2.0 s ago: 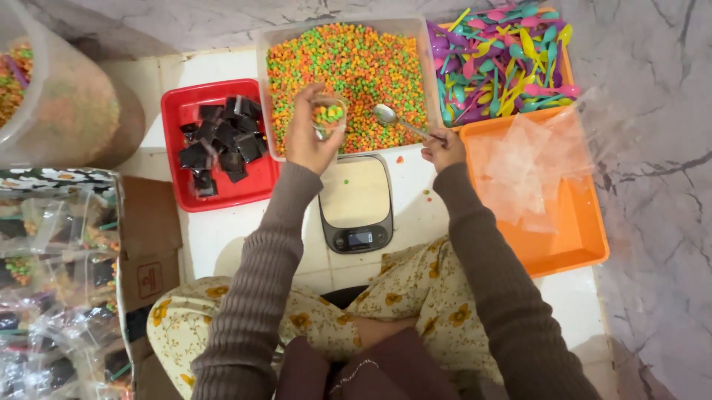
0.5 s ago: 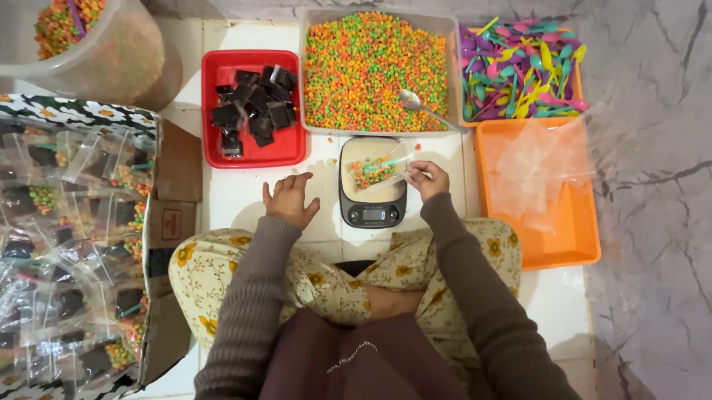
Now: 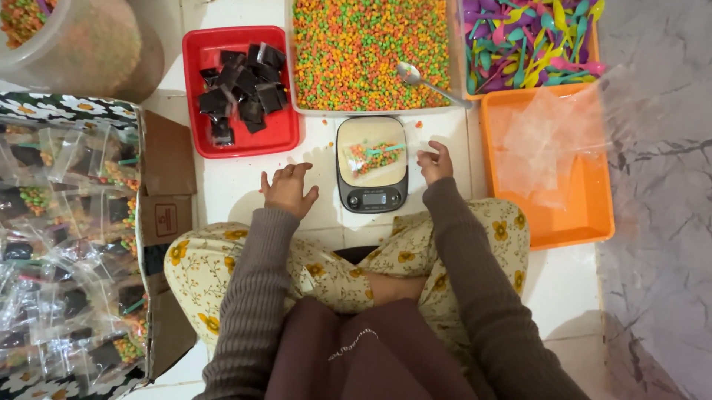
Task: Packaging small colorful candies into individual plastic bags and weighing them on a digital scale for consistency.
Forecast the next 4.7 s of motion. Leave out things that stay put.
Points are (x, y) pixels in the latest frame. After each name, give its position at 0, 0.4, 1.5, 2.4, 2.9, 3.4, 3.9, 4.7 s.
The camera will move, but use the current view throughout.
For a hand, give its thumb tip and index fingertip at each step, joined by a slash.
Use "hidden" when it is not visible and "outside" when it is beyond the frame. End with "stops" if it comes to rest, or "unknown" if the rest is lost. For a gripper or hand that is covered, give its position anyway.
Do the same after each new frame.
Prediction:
clear zip bag of colorful candies: (377, 157) (377, 157) (327, 143) (212, 144) (230, 137) (245, 146) (255, 148) (300, 202)
small dark chocolate packet: hidden hidden hidden (268, 80) (251, 95) (217, 130) (241, 156) (285, 191)
left hand: (312, 189)/(308, 168) (313, 187)/(309, 167) (347, 179)/(284, 121) (218, 152)/(155, 124) (234, 151)/(174, 118) (261, 158)/(207, 115) (273, 167)/(221, 116) (309, 202)/(285, 161)
right hand: (418, 151)/(431, 142) (430, 147)/(439, 143) (335, 145)/(336, 143) (267, 102)/(273, 77) (246, 98)/(250, 82) (227, 146)/(207, 108) (253, 171)/(216, 136) (302, 188)/(272, 120)

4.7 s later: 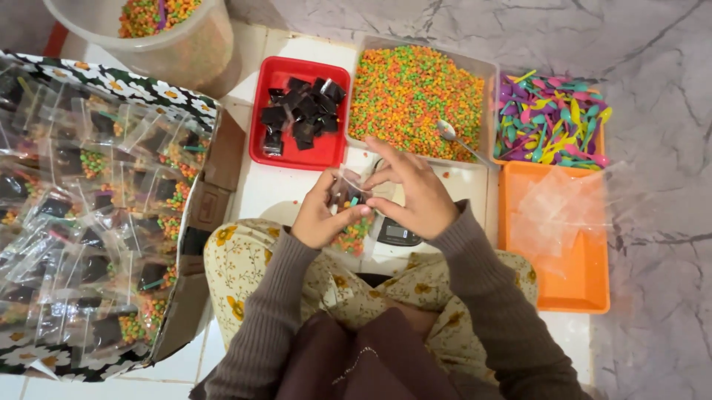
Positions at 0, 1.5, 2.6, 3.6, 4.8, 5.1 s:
clear zip bag of colorful candies: (352, 217) (410, 253) (430, 240) (426, 239) (185, 147) (184, 152)
small dark chocolate packet: (355, 200) (418, 237) (435, 232) hidden (177, 139) hidden
left hand: (370, 214)/(356, 177) (413, 232)/(412, 219) (413, 234)/(413, 227) (417, 230)/(416, 230) (205, 158)/(180, 155) (192, 181)/(176, 165)
right hand: (370, 200)/(368, 139) (426, 229)/(425, 220) (448, 222)/(444, 224) (425, 229)/(422, 229) (410, 176)/(407, 166) (456, 200)/(455, 191)

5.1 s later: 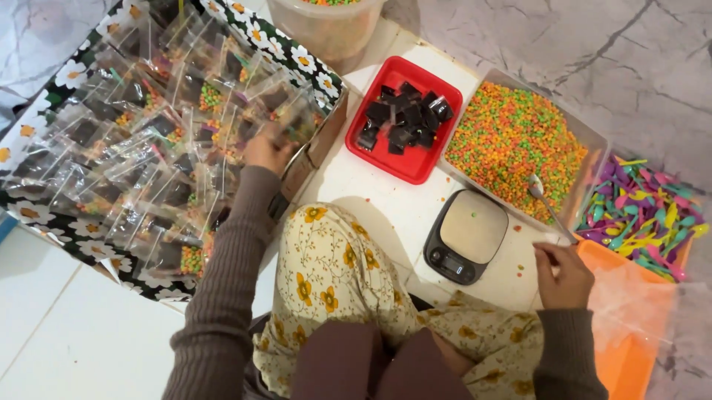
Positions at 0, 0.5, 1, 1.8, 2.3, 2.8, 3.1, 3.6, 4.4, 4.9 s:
clear zip bag: hidden hidden hidden hidden (577, 305) (595, 317) (564, 321) (577, 325) (496, 274) (467, 262)
left hand: (289, 147)/(280, 127) (297, 138)/(285, 114) (280, 135)/(262, 122) (372, 211)/(369, 202) (375, 212)/(371, 204) (534, 336)/(543, 268) (614, 372)/(620, 280) (546, 352)/(599, 293) (499, 290)/(504, 255) (471, 281)/(471, 243)
right hand: (540, 255)/(541, 246) (574, 300)/(574, 293) (586, 317)/(586, 311) (562, 332)/(569, 335) (588, 325)/(591, 327) (611, 347)/(626, 348) (571, 322)/(575, 306) (595, 334)/(614, 314) (577, 234)/(584, 224) (558, 212)/(566, 204)

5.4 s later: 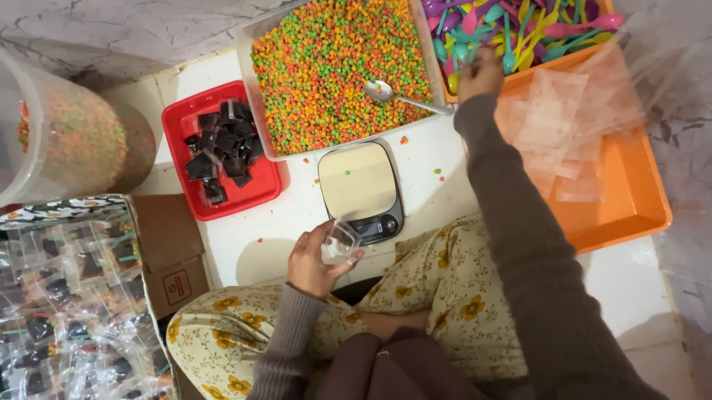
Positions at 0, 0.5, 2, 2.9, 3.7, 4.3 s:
metal spoon: (398, 98) (398, 98) (398, 98) (417, 101) (384, 77) (379, 71)
clear zip bag: (339, 242) (349, 232) (340, 237) (331, 233) (323, 114) (317, 108)
small teal plastic spoon: (469, 56) (344, 244) (334, 244) (326, 229) hidden hidden
left hand: (361, 251)/(330, 221) (373, 245)/(341, 202) (361, 257)/(324, 213) (357, 247)/(326, 201) (343, 130)/(310, 94) (335, 121)/(299, 86)
right hand: (467, 68)/(468, 58) (358, 232)/(351, 212) (361, 213)/(353, 200) (416, 83)/(406, 84) (431, 56)/(420, 58) (411, 56)/(400, 55)

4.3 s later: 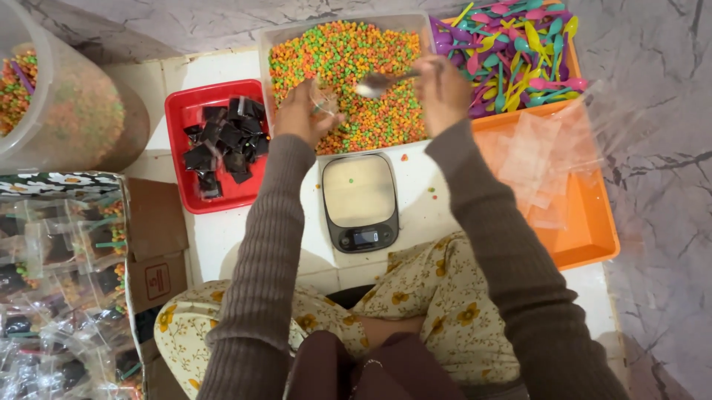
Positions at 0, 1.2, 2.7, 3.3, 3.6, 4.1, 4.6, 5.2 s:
metal spoon: (392, 79) (380, 96) (369, 106) (365, 90) (384, 65) (392, 131) (375, 97) (415, 129)
clear zip bag: (324, 106) (317, 115) (293, 114) (342, 109) (322, 104) (305, 111) (336, 114) (295, 151)
left hand: (339, 120)/(308, 81) (332, 135)/(307, 96) (321, 127)/(287, 88) (357, 130)/(331, 80) (339, 113)/(322, 79) (335, 116)/(303, 85) (352, 132)/(323, 90) (314, 143)/(296, 114)
right hand: (425, 70)/(414, 67) (420, 82)/(407, 82) (411, 102)/(399, 100) (389, 77)/(376, 76) (426, 58)/(415, 54) (429, 124)/(418, 122) (417, 84)/(408, 83) (436, 137)/(434, 130)

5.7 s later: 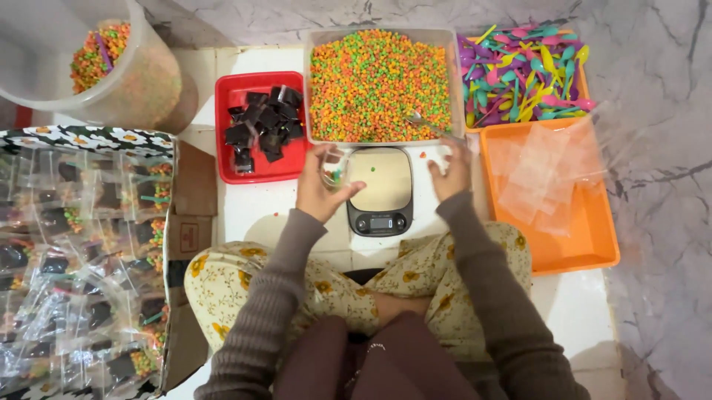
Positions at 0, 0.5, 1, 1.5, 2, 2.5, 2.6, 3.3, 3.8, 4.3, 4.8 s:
clear zip bag: (334, 169) (354, 210) (372, 192) (377, 187) (377, 189) (305, 181) (267, 184) (131, 188) (121, 178) (165, 172) (197, 182)
small teal plastic spoon: (336, 176) (358, 197) (378, 193) (387, 186) (387, 188) (333, 181) (301, 174) (192, 183) (199, 177) (225, 174) hidden
small dark chocolate packet: hidden hidden hidden hidden hidden hidden hidden (254, 130) (268, 134) (223, 129) (244, 181)
left hand: (366, 185)/(332, 145) (370, 226)/(345, 170) (335, 223)/(325, 198) (333, 219)/(325, 198) (333, 219)/(327, 199) (348, 217)/(301, 165) (330, 203)/(272, 154) (209, 180)/(151, 170) (217, 177)/(160, 162) (244, 180)/(189, 151) (270, 194)/(227, 153)
right hand: (427, 162)/(441, 141) (372, 204)/(370, 203) (415, 189)/(412, 186) (430, 179)/(431, 177) (414, 182)/(421, 178) (344, 178)/(347, 173) (305, 180)/(307, 174) (251, 151)/(241, 134) (266, 149)/(261, 141) (227, 133)/(234, 127) (246, 173)/(239, 161)

